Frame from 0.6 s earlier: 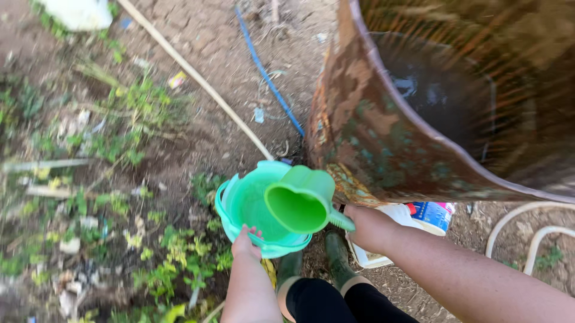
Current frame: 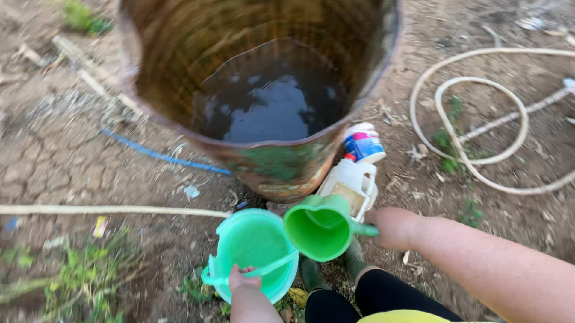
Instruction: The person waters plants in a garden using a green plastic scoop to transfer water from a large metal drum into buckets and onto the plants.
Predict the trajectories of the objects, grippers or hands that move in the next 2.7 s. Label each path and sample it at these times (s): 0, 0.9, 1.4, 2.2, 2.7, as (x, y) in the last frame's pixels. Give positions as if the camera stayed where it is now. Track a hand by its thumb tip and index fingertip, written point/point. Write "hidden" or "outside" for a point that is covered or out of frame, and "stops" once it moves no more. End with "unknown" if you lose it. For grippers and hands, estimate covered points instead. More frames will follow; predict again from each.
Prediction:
green plastic scoop: (321, 227) outside outside outside outside
turquoise plastic bucket: (254, 254) (380, 240) (536, 209) outside outside
left hand: (236, 264)/(241, 266) (366, 227)/(366, 236) (534, 174)/(521, 184) outside outside
right hand: (376, 241)/(369, 225) outside outside outside outside

